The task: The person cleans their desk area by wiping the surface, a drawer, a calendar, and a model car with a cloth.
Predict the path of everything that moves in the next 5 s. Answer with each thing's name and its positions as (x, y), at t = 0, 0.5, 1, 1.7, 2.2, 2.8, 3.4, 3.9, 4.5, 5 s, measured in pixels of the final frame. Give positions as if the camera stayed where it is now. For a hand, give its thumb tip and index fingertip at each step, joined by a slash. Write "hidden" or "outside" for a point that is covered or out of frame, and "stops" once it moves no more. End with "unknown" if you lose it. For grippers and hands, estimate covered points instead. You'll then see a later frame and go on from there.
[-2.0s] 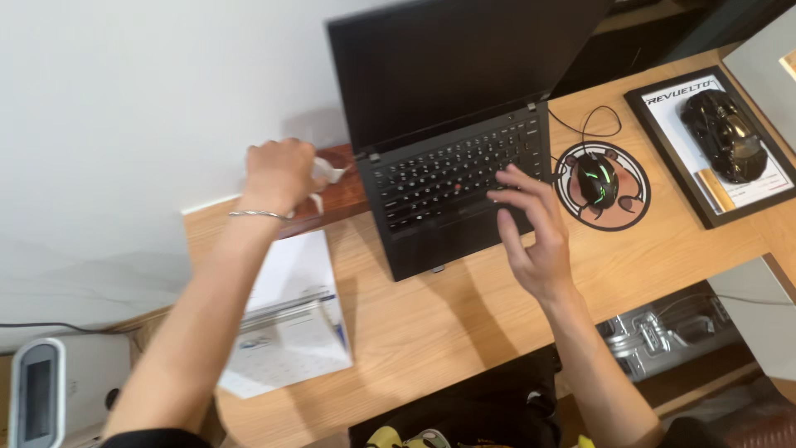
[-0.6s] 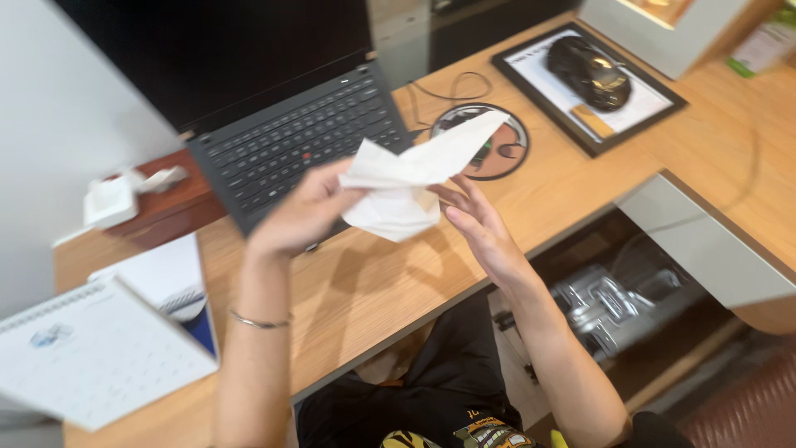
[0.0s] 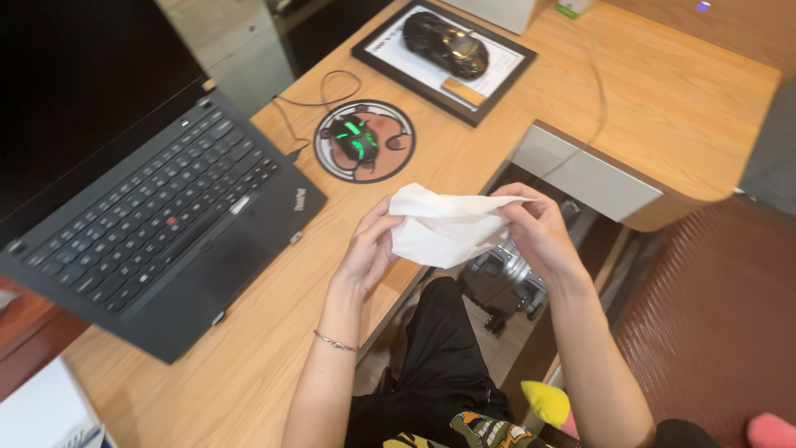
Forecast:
white tissue: (450, 227) (543, 260) (570, 267) (527, 263) (582, 267) (586, 266) (552, 259) (522, 257) (537, 281) (569, 190)
thin white charging cable: (602, 106) (602, 106) (602, 106) (602, 106) (602, 106) (602, 106) (602, 106) (602, 106) (602, 106) (603, 130)
left hand: (399, 214)/(413, 196) (501, 229)/(463, 178) (558, 237)/(561, 219) (516, 237)/(517, 219) (500, 226)/(508, 216) (500, 220)/(509, 225) (524, 282)/(536, 251) (503, 226)/(525, 238) (539, 250)/(544, 245) (492, 216)/(501, 209)
right hand: (502, 205)/(494, 197) (596, 215)/(585, 223) (604, 278)/(609, 212) (548, 262)/(546, 248) (636, 270)/(644, 271) (672, 269)/(647, 271) (570, 239)/(610, 209) (522, 271)/(522, 254) (546, 264)/(550, 242) (555, 180)/(564, 179)

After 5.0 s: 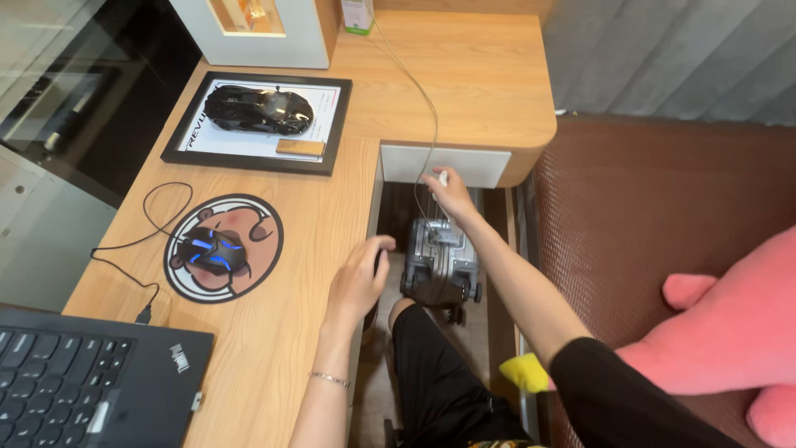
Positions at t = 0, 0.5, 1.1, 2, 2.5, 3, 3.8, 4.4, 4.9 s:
white tissue: (443, 179) (513, 137) (581, 60) (576, 143) (444, 209) (444, 216) (441, 290) (453, 346) (529, 277)
thin white charging cable: (435, 122) (492, 93) (537, 30) (505, 56) stops
wooden drawer with white front: (445, 165) (445, 165) (445, 165) (445, 165) (450, 172) (449, 177) (445, 242) (437, 291) (445, 279)
black oval zip case: hidden hidden hidden hidden hidden hidden (444, 186) (443, 212) (451, 193)
left hand: (384, 254)/(389, 242) (382, 249)/(388, 245) (387, 252)/(390, 250) (390, 256)/(393, 257) (397, 258)/(366, 216) (402, 263)/(364, 220) (400, 260)/(370, 219) (449, 240)/(415, 198) (483, 222)/(432, 167)
right hand: (426, 177)/(433, 171) (500, 129)/(501, 155) (571, 61)/(572, 64) (563, 129)/(558, 131) (451, 188)/(455, 190) (446, 197)/(451, 195) (445, 262)/(449, 263) (445, 311)/(442, 311) (525, 267)/(496, 239)

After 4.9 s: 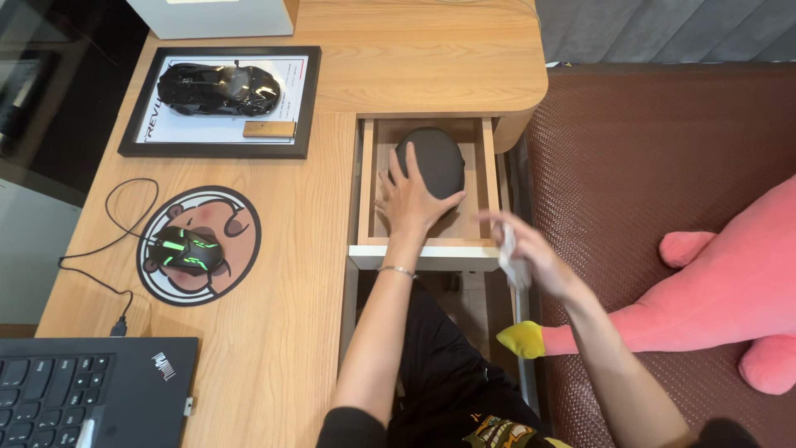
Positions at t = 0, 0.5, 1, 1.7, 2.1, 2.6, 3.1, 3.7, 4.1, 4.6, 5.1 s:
white tissue: (511, 255) (514, 193) (445, 153) (419, 198) (419, 163) (407, 159) (404, 194) (430, 194) (446, 194) (402, 155) (395, 159)
black oval zip case: (429, 171) (431, 174) (358, 168) (337, 177) (338, 176) (335, 173) (329, 171) (332, 171) (335, 172) (332, 169) (325, 170)
left hand: (464, 199)/(409, 143) (455, 198)/(408, 139) (332, 178)/(348, 163) (299, 197)/(336, 183) (302, 196)/(337, 183) (292, 194)/(330, 179) (283, 193)/(324, 174) (287, 191)/(328, 174) (290, 192)/(332, 177) (285, 192)/(325, 173) (277, 195)/(318, 168)
right hand: (506, 245)/(477, 218) (528, 175)/(526, 154) (457, 129)/(449, 128) (403, 230)/(399, 197) (397, 185)/(403, 155) (395, 182)/(388, 160) (403, 216)/(380, 205) (446, 245)/(431, 247) (442, 203)/(444, 198) (424, 172)/(416, 160) (396, 155)/(397, 148)

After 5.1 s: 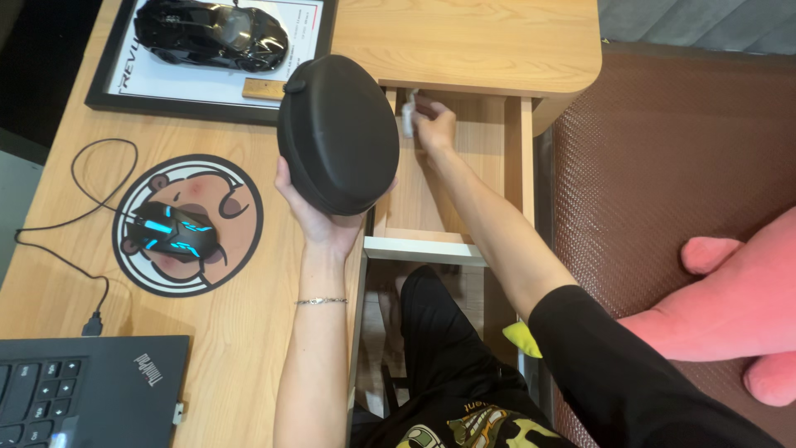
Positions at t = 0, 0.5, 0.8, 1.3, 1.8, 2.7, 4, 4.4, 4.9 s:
white tissue: (409, 117) (396, 182) (390, 204) (450, 223) (491, 189) (450, 124) hidden (427, 109) (435, 216)
left hand: (274, 161)/(325, 128) (280, 154)/(335, 127) (280, 156)/(331, 128) (281, 153)/(330, 127) (277, 155)/(331, 128) (269, 154)/(326, 130) (274, 164)/(325, 144) (272, 161)/(326, 139) (275, 158)/(325, 131)
right hand: (412, 113)/(413, 104) (395, 163)/(391, 159) (394, 211)/(392, 206) (478, 226)/(463, 225) (507, 195)/(502, 184) (458, 133)/(456, 123) (396, 100)/(400, 102) (436, 122)/(436, 113) (450, 227)/(442, 222)

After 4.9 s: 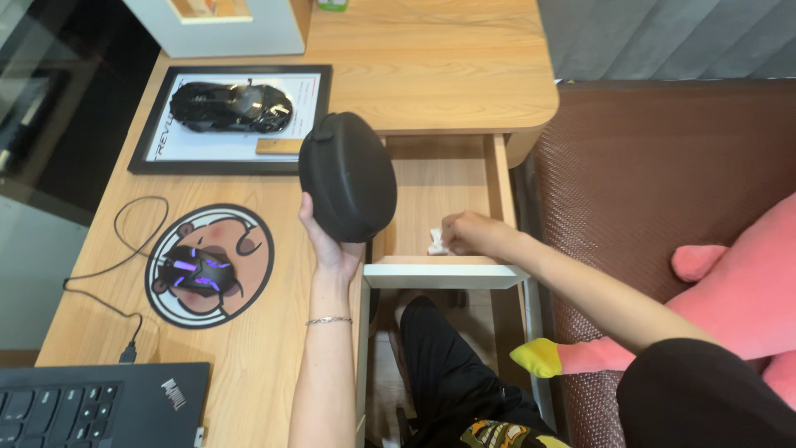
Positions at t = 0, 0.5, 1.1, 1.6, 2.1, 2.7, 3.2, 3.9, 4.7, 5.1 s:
white tissue: (438, 241) (447, 247) (511, 192) (486, 208) (487, 210) (482, 187) (484, 157) (470, 121) (475, 87) (481, 92)
wooden drawer with white front: (445, 275) (445, 275) (445, 275) (445, 275) (445, 275) (434, 258) (440, 223) (436, 186) (432, 156) (438, 154)
black oval zip case: (347, 177) (406, 197) (428, 193) (423, 193) (430, 169) (430, 169) (430, 169) (430, 169) hidden hidden
left hand: (299, 196)/(337, 175) (422, 217)/(372, 172) (460, 222)/(414, 168) (456, 217)/(414, 167) (469, 245)/(433, 172) (437, 267)/(434, 205) (444, 234)/(440, 169) (440, 196)/(435, 130) (439, 161)/(436, 116) (428, 148)/(441, 117)
right hand: (452, 250)/(445, 246) (452, 252)/(446, 245) (513, 198)/(504, 188) (486, 216)/(482, 208) (488, 219)/(487, 209) (485, 198)/(483, 184) (487, 168)/(488, 154) (475, 137)/(473, 123) (477, 106)/(477, 93) (484, 100)/(483, 93)

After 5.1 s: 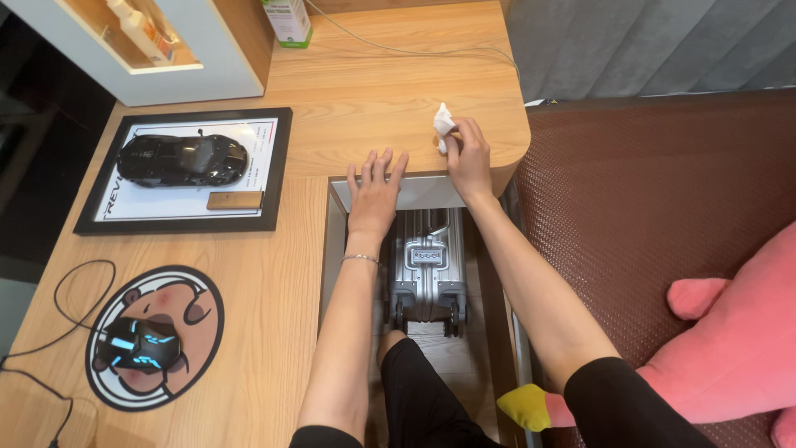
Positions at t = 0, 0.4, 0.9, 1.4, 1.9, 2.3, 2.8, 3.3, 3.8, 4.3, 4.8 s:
white tissue: (443, 126) (443, 126) (465, 117) (455, 127) (480, 109) (507, 82) (480, 159) (497, 130) (492, 59) (484, 16) (421, 99)
left hand: (394, 186)/(404, 153) (389, 182)/(406, 150) (390, 198)/(405, 153) (397, 204)/(405, 151) (408, 203)/(407, 151) (410, 200)/(409, 155) (409, 211)/(409, 162) (409, 213)/(415, 164) (419, 168)/(411, 147) (374, 128)/(359, 103) (363, 127)/(356, 104)
right hand: (447, 134)/(445, 126) (447, 132)/(446, 125) (464, 120)/(467, 109) (448, 155)/(443, 137) (463, 147)/(464, 121) (508, 97)/(498, 84) (506, 171)/(476, 153) (506, 142)/(491, 128) (476, 87)/(481, 66) (470, 33)/(477, 18) (422, 127)/(416, 114)

